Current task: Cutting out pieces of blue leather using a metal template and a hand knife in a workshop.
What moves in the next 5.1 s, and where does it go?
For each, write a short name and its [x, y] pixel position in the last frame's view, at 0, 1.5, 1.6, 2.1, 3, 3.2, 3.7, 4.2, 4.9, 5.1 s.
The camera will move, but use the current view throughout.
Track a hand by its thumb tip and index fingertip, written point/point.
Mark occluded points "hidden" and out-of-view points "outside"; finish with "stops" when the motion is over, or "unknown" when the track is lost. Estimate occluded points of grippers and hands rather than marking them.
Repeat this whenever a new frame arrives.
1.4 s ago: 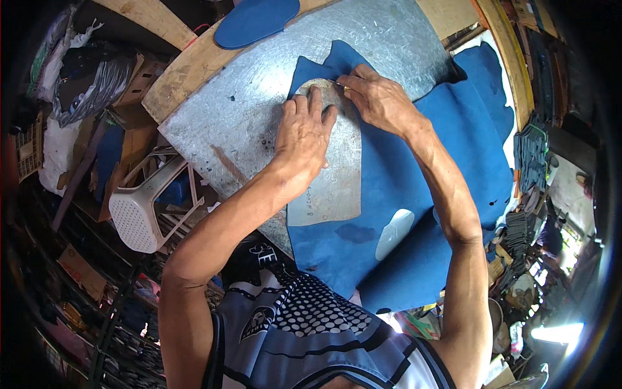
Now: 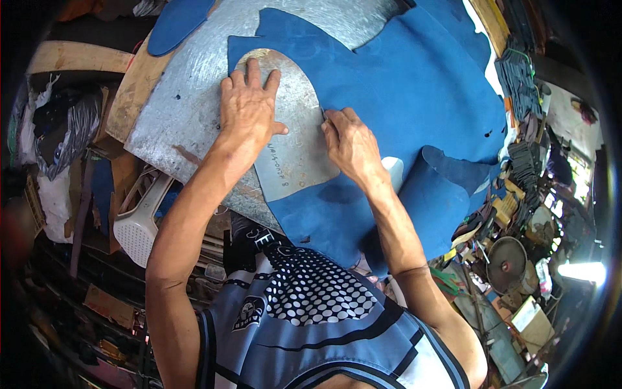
large metal template: [289, 131] [289, 131] [289, 131] [289, 131] [289, 131] [289, 131] [289, 131] [282, 121] [269, 126] [259, 124]
hand knife: [325, 118] [323, 196] [323, 192] [325, 179] [287, 192] [260, 208] [245, 208] [298, 186] [321, 155] [297, 164]
left hand: [280, 128]/[274, 70] [276, 183]/[318, 172] [275, 180]/[319, 170] [275, 177]/[319, 167] [273, 176]/[321, 167] [272, 176]/[322, 166] [278, 172]/[322, 158] [246, 116]/[255, 69] [231, 87]/[239, 85] [241, 106]/[244, 98]
right hand: [329, 125]/[330, 117] [319, 195]/[335, 190] [321, 191]/[334, 185] [318, 187]/[331, 181] [283, 198]/[294, 196] [257, 205]/[272, 205] [239, 208]/[255, 211] [288, 181]/[317, 184] [305, 161]/[322, 150] [282, 173]/[283, 171]

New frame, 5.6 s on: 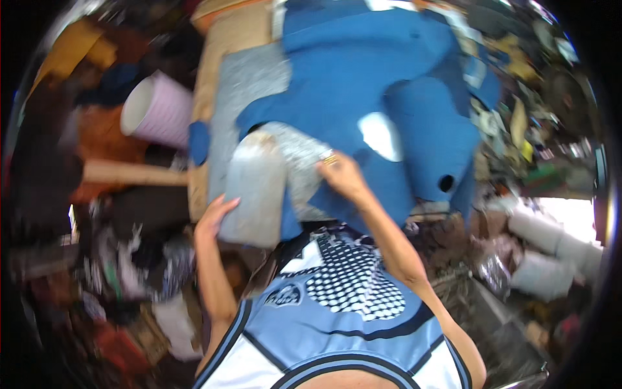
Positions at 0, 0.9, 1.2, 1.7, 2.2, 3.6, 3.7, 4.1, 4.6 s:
large metal template: [255, 190] [215, 195] [220, 190] [217, 187] [317, 125] stops
hand knife: [330, 159] [241, 133] [261, 127] [249, 142] [356, 162] [293, 204] [310, 218] [541, 155] [508, 87]
large arch-shaped blue leather piece: [290, 216] [225, 170] [210, 196] [188, 237] [236, 177] [244, 199] [254, 192] [478, 132] [493, 43]
left hand: [236, 201]/[238, 194] [189, 199]/[188, 192] [194, 200]/[203, 188] [195, 196]/[201, 188] [223, 155]/[220, 147] [291, 111]/[282, 95] [283, 113]/[274, 99] [272, 114]/[266, 102] [260, 123]/[253, 110]
right hand: [317, 164]/[324, 161] [239, 143]/[243, 138] [244, 139]/[243, 134] [239, 153]/[245, 145] [344, 157]/[346, 172] [280, 199]/[288, 197] [297, 212]/[303, 206] [520, 138]/[521, 130] [513, 72]/[514, 73]

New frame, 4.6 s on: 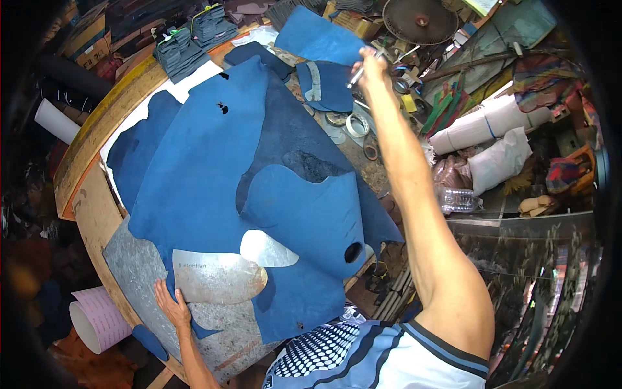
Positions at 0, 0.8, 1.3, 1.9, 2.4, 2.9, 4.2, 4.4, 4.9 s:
large metal template: [219, 277] [219, 277] [219, 277] [219, 277] [219, 277] [148, 245] [176, 361] stops
hand knife: [362, 71] [390, 166] [380, 199] [412, 218] [429, 228] [413, 302] [358, 301] [341, 297] [277, 273]
large blue leather hide: [238, 185] [221, 207] [209, 221] [182, 261] [160, 315] stops
large arch-shaped blue leather piece: [319, 39] [315, 91] stops
small oval metal template: [268, 249] [268, 249] [268, 249] [268, 249] [268, 249] [268, 249] [268, 249] [268, 249] [203, 232]
left hand: [176, 290]/[162, 280] [175, 279]/[165, 274] [164, 259]/[157, 252] [116, 235]/[107, 225] [193, 267]/[162, 259] [146, 241]/[142, 245] [236, 309]/[212, 301] [290, 312]/[264, 295] [208, 352]/[187, 368]
right hand: [358, 50]/[359, 50] [366, 164]/[369, 154] [364, 205]/[372, 202] [432, 222]/[437, 223] [425, 230]/[428, 240] [403, 299]/[404, 303] [346, 295]/[346, 290] [328, 294]/[328, 289] [210, 246]/[200, 205]

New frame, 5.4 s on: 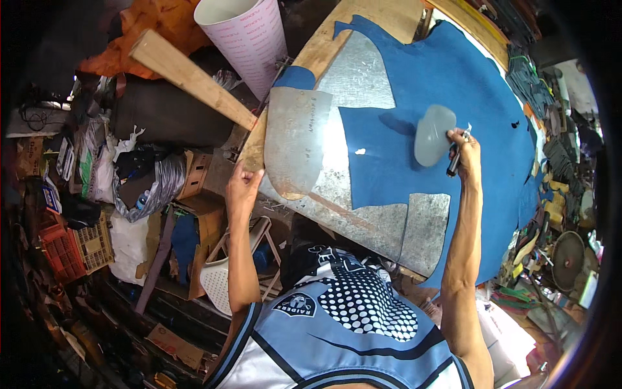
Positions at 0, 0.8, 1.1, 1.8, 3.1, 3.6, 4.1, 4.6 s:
large metal template: [295, 141] [330, 171] stops
hand knife: [457, 156] [345, 67] [376, 140] [380, 243] [359, 161] [443, 207] [488, 237] [512, 255]
small oval metal template: [434, 135] [290, 44] [293, 90] [292, 91] [351, 156] [391, 168] [477, 214] [526, 232]
small oval blue leather piece: [294, 79] [294, 79] [294, 79] [284, 102] [347, 156] [395, 162] [480, 210] [525, 232]
left hand: [261, 172]/[243, 159] [311, 183]/[309, 182] [295, 143]/[285, 144] [309, 88]/[288, 64] [342, 158]/[349, 145] [386, 134]/[387, 125] [447, 172]/[442, 168] [433, 198]/[436, 175]
right hand: [449, 128]/[449, 130] [331, 43]/[330, 44] [359, 126]/[362, 118] [372, 235]/[376, 225] [352, 166]/[364, 149] [390, 192]/[405, 175] [471, 230]/[482, 218] [523, 245]/[525, 244]

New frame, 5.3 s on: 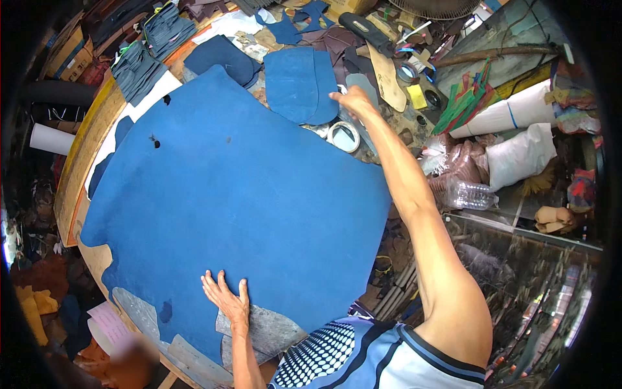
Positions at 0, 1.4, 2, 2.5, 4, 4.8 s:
large metal template: [194, 362] [194, 362] [197, 360] [186, 380] [232, 281] [320, 279]
hand knife: [344, 92] hidden [304, 343] [257, 359] [309, 304] [364, 309]
left hand: [242, 280]/[221, 272] [252, 280]/[229, 272] [241, 360]/[214, 356] outside [185, 289]/[166, 284] [170, 303]/[157, 298]
right hand: [331, 95]/[346, 106] [335, 61]/[335, 58] [276, 332]/[275, 326] [247, 364]/[249, 356] [296, 284]/[291, 271] [367, 290]/[368, 275]

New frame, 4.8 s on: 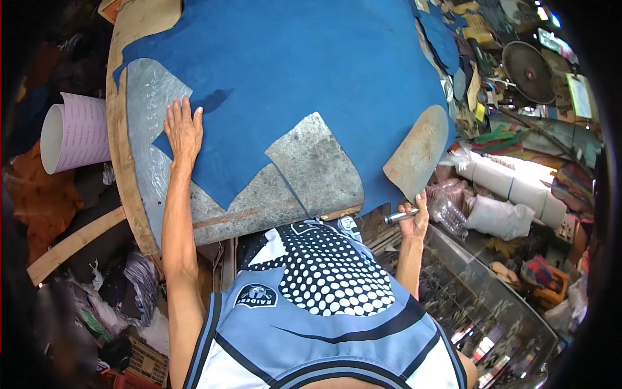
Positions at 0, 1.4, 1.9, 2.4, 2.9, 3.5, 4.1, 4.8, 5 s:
large metal template: [418, 153] [401, 169] [399, 228] [412, 141] [338, 85] [264, 135] [257, 133] stops
hand knife: [401, 215] [379, 235] [364, 280] [406, 217] [377, 173] [317, 152] [317, 150] hidden hidden
large blue leather hide: [301, 63] [312, 63] [281, 81] [278, 79] [264, 68] [294, 66] stops
left hand: [201, 107]/[184, 96] [183, 38]/[181, 31] [107, 35]/[102, 34] [286, 87]/[274, 61] [261, 145]/[246, 123] [194, 167]/[197, 161] [255, 159]/[231, 131] [266, 190]/[254, 165] [264, 188]/[253, 165]
right hand: [418, 196]/[421, 186] [395, 216]/[398, 211] [378, 267]/[383, 259] [421, 198]/[423, 186] [380, 142]/[379, 127] [307, 154]/[312, 134] [301, 153]/[311, 128] [301, 159]/[316, 136] [299, 161]/[314, 136]

